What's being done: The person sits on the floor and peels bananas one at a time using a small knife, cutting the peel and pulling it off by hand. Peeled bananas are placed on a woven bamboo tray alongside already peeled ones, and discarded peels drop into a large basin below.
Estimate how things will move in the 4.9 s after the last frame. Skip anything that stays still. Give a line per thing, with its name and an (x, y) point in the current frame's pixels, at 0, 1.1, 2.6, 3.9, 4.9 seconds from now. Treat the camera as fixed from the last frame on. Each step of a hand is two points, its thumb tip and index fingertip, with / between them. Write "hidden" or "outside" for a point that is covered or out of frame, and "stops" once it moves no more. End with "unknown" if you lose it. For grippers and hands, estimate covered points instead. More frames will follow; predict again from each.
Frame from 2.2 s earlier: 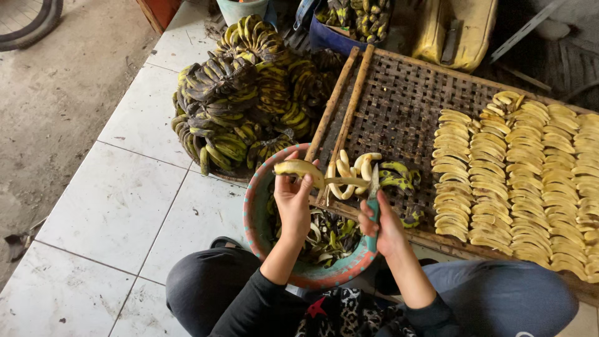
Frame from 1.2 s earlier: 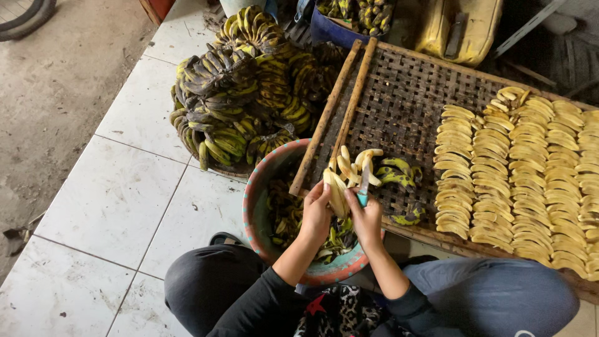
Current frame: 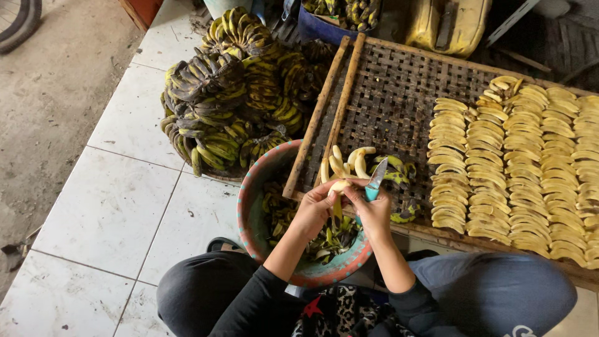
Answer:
small knife with teal handle: (374, 184) (356, 195) hidden (355, 192) (361, 188)
small banana: (339, 188) (322, 192) (355, 192) stops
left hand: (334, 192)/(342, 181) (316, 180)/(326, 174) (316, 174)/(325, 182) (342, 202)/(335, 180) (328, 195)/(321, 169)
right hand: (347, 189)/(348, 181) (340, 200)/(342, 194) (367, 204)/(366, 189) (362, 190)/(352, 190) (344, 199)/(341, 184)

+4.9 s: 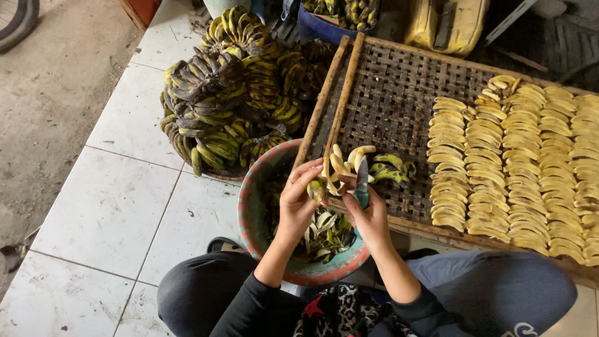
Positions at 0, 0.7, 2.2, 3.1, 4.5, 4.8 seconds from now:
small knife with teal handle: (361, 187) (360, 204) (359, 199) (362, 181) (373, 194) (380, 188)
small banana: (318, 189) (289, 167) (320, 175) (327, 179) (340, 181) (313, 175)
left hand: (329, 194)/(322, 168) (294, 168)/(285, 143) (326, 178)/(327, 170) (328, 188)/(328, 174) (329, 189)/(332, 169) (321, 181)/(317, 167)
right hand: (345, 198)/(341, 183) (351, 212)/(351, 214) (339, 201)/(341, 180) (341, 190)/(345, 176) (372, 174)/(356, 172) (381, 179)/(367, 179)

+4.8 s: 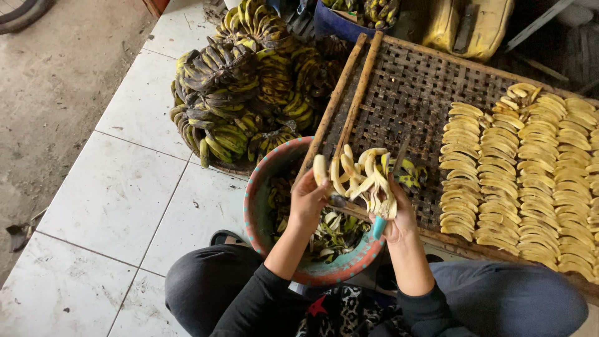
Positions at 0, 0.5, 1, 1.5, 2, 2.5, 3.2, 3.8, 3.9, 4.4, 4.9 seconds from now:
small knife with teal handle: (388, 192) (348, 205) (370, 187) (365, 225) (394, 179) (377, 192) hidden hidden hidden hidden hidden
small banana: (321, 174) (310, 179) (324, 184) (332, 179) (348, 190) hidden hidden (353, 188) stops
small banana: hidden hidden hidden hidden hidden (358, 175) (341, 182) (304, 167) (310, 168) (312, 174) (325, 177)
left hand: (329, 180)/(325, 166) (319, 177)/(309, 170) (323, 180)/(320, 168) (336, 178)/(330, 167) (350, 188)/(341, 173) (357, 177)/(364, 170) (338, 193)/(337, 176) (301, 165)/(303, 149) (306, 169)/(303, 152) (312, 174)/(304, 167) (330, 181)/(330, 161)
right hand: (390, 182)/(376, 181) (332, 206)/(335, 189) (356, 187)/(354, 197) (353, 220)/(356, 216) (395, 183)/(398, 169) (363, 189)/(370, 178) (349, 191)/(354, 180) (347, 211)/(338, 215) (345, 212)/(340, 202) (342, 213)/(339, 193) (381, 187)/(374, 172)

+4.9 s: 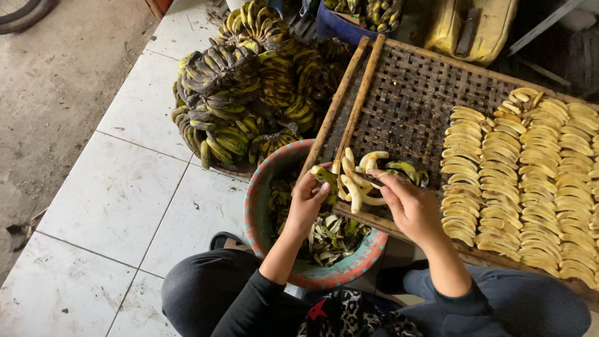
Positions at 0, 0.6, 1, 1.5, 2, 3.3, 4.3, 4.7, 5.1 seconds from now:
small knife with teal handle: hidden hidden hidden hidden hidden hidden (379, 219) (369, 211) (359, 200)
small banana: (326, 180) (316, 180) (323, 181) (334, 184) (323, 179) (336, 191) (312, 190) (323, 190) (328, 192)
left hand: (331, 184)/(331, 164) (311, 176)/(315, 170) (317, 178)/(323, 169) (341, 193)/(342, 174) (330, 186)/(329, 166) (337, 193)/(330, 177) (325, 188)/(299, 186) (325, 184)/(323, 173) (332, 191)/(335, 183)
right hand: (382, 191)/(375, 176) (342, 210)/(341, 190) (352, 198)/(350, 185) (365, 196)/(362, 191) (364, 212)/(364, 201) (354, 211)/(350, 191) (383, 206)/(374, 212) (354, 218)/(358, 206) (347, 198)/(351, 193)

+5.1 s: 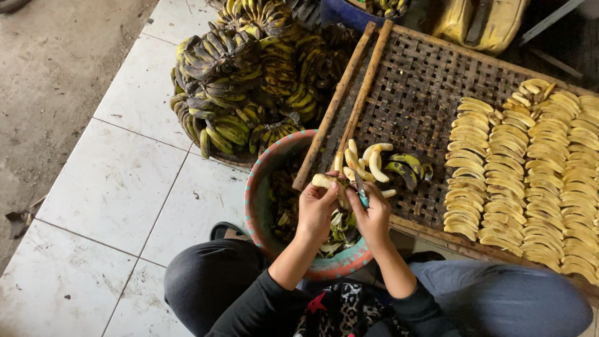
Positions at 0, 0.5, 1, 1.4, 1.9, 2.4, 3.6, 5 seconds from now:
small knife with teal handle: (361, 193) (364, 183) (367, 179) (402, 179) (399, 178) (402, 175) hidden hidden
small banana: (329, 184) (333, 188) (331, 188) (310, 182) (324, 192) (352, 181) hidden hidden
small banana: hidden hidden hidden hidden (392, 166) (391, 168) (359, 176) (314, 161)
banana peel: hidden hidden (347, 193) (380, 189) hidden hidden hidden hidden
left hand: (334, 183)/(337, 174) (343, 183)/(337, 164) (346, 187)/(341, 176) (312, 168)/(307, 165) (324, 180)/(319, 174) (350, 174)/(348, 168) (351, 186)/(347, 166) (312, 159)/(310, 138)
right hand: (349, 190)/(353, 185) (350, 185)/(352, 181) (349, 184)/(349, 182) (391, 176)/(384, 183) (385, 174)/(390, 171) (391, 170)/(407, 160) (364, 194)/(373, 174) (361, 220)/(360, 203)

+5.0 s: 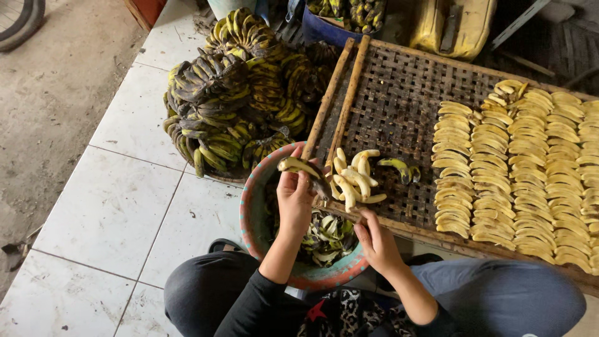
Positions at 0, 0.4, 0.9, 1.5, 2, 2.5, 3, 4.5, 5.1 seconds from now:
small knife with teal handle: hidden hidden hidden (371, 211) (378, 189) (354, 209) (366, 197) (379, 187) (453, 187)
small banana: (305, 171) (313, 173) (328, 178) (338, 181) (341, 191) (313, 178) (332, 182) (325, 184) (324, 188)
banana peel: hidden hidden hidden hidden hidden hidden hidden (351, 191) (410, 175)
left hand: (303, 170)/(300, 150) (314, 176)/(311, 154) (328, 179)/(329, 155) (340, 187)/(341, 175) (334, 198)/(343, 179) (312, 180)/(309, 164) (337, 190)/(334, 174) (319, 180)/(324, 166) (317, 175)/(341, 180)
right hand: (356, 227)/(354, 210) (347, 214)/(342, 194) (371, 195)/(366, 184) (348, 211)/(358, 190) (358, 181)/(358, 182) (337, 216)/(339, 211) (344, 188)/(349, 179) (362, 186)/(359, 184) (431, 175)/(425, 169)

